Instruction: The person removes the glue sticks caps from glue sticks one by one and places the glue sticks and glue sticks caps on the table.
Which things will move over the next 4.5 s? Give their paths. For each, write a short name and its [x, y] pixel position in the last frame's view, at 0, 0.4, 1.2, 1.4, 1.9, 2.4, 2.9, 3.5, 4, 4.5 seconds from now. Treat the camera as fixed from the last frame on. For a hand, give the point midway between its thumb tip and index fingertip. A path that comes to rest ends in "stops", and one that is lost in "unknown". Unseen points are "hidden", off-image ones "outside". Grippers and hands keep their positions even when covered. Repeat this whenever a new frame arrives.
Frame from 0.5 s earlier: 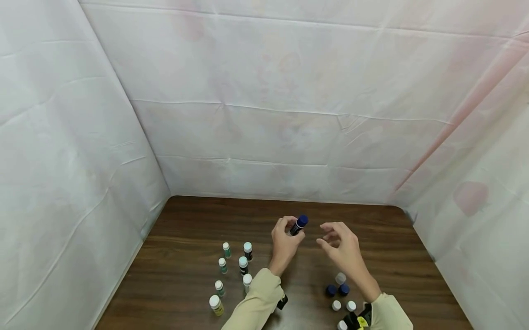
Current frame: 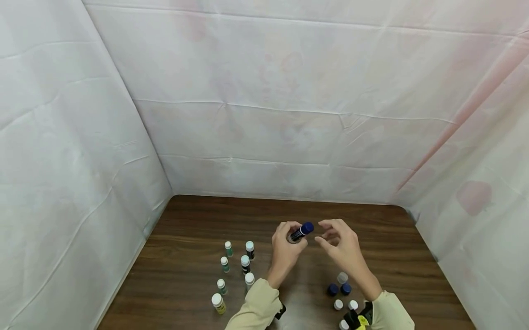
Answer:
dark blue glue stick: [298, 236] [298, 240] [297, 251] [297, 253] [298, 256] [297, 256] [294, 259] [291, 266] [282, 278] [267, 292]
dark blue glue stick cap: [308, 228] [310, 234] [310, 245] [310, 247] [311, 250] [309, 251] [316, 243] [319, 245] [323, 249] [328, 258]
left hand: [303, 235] [304, 241] [303, 252] [304, 254] [304, 256] [303, 257] [297, 261] [293, 269] [283, 280] [268, 294]
right hand: [317, 234] [311, 235] [305, 248] [304, 250] [305, 254] [304, 255] [310, 249] [313, 250] [318, 253] [324, 262]

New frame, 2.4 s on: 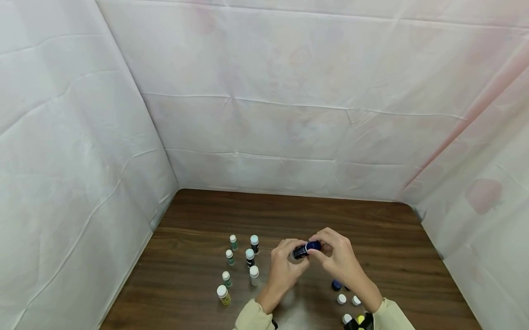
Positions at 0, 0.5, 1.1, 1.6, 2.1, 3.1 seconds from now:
dark blue glue stick: [302, 251] [299, 254] [296, 260] [287, 272] [271, 285] hidden
dark blue glue stick cap: [314, 247] [321, 239] [324, 241] [328, 245] [332, 253] hidden
left hand: [307, 252] [301, 256] [297, 264] [288, 274] [273, 287] unknown
right hand: [309, 251] [315, 244] [318, 246] [323, 249] [328, 257] unknown

